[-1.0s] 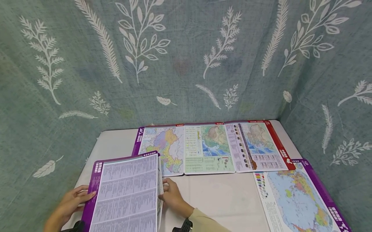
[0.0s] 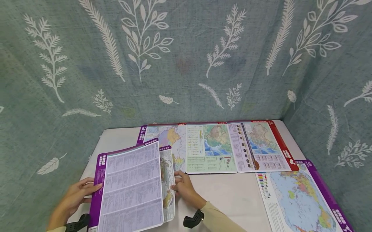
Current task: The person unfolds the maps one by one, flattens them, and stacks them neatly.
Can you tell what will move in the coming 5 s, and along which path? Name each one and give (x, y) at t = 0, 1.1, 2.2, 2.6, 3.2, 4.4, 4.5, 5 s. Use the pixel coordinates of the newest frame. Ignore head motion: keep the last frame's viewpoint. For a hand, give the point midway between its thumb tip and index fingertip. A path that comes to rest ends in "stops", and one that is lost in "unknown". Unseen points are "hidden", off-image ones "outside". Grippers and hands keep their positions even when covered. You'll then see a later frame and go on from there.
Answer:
purple-edged tri-fold world map with text panels: (133, 188) (140, 182) (147, 177) (149, 175) (152, 173) (159, 168) (159, 168) (164, 165)
left hand: (96, 182) (100, 174) (105, 171) (106, 170) (108, 168) (112, 164) (113, 163) (116, 161)
right hand: (165, 181) (173, 173) (183, 168) (186, 166) (192, 164) (200, 160) (201, 160) (206, 158)

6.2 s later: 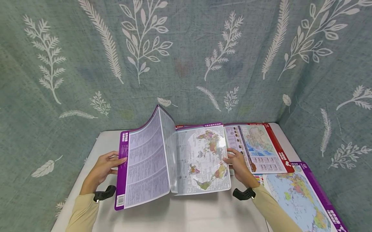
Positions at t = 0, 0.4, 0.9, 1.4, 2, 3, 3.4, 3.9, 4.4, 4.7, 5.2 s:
purple-edged tri-fold world map with text panels: (171, 159) (173, 156) (174, 154) (175, 151) (177, 148) (180, 144) (183, 143) (186, 143) (189, 142) (191, 141) (194, 140)
left hand: (119, 157) (122, 155) (123, 153) (123, 152) (123, 150) (124, 148) (125, 147) (126, 146) (128, 144) stops
right hand: (216, 153) (219, 151) (221, 149) (223, 147) (227, 144) (236, 140) (239, 139) (244, 137) (248, 136) (251, 134) (255, 134)

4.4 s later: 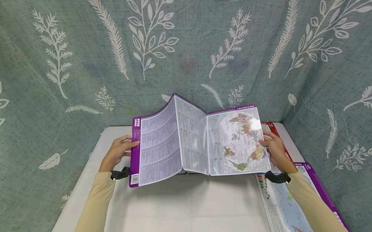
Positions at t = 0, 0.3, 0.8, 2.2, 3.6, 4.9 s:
purple-edged tri-fold world map with text panels: (192, 139) (194, 139) (198, 138) (206, 137) (211, 141) (211, 145)
left hand: (132, 140) (133, 140) (134, 139) (138, 135) (134, 138) (129, 136)
right hand: (252, 134) (255, 133) (260, 133) (269, 132) (275, 134) (277, 134)

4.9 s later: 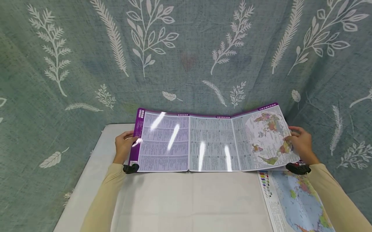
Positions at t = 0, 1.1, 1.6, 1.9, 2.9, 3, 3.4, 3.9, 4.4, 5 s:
left hand: (130, 134) (131, 136) (131, 139) (130, 144) (133, 144) (134, 143) (140, 139) (149, 140) (161, 142) (179, 144)
right hand: (279, 132) (273, 144) (271, 147) (269, 148) (268, 146) (268, 145) (268, 144) (270, 143) (273, 147) (281, 157)

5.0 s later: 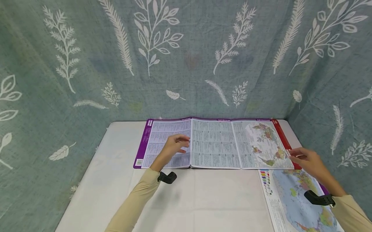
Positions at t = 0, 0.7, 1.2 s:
left hand: (182, 141) (199, 146) (212, 154)
right hand: (282, 155) (292, 161) (299, 165)

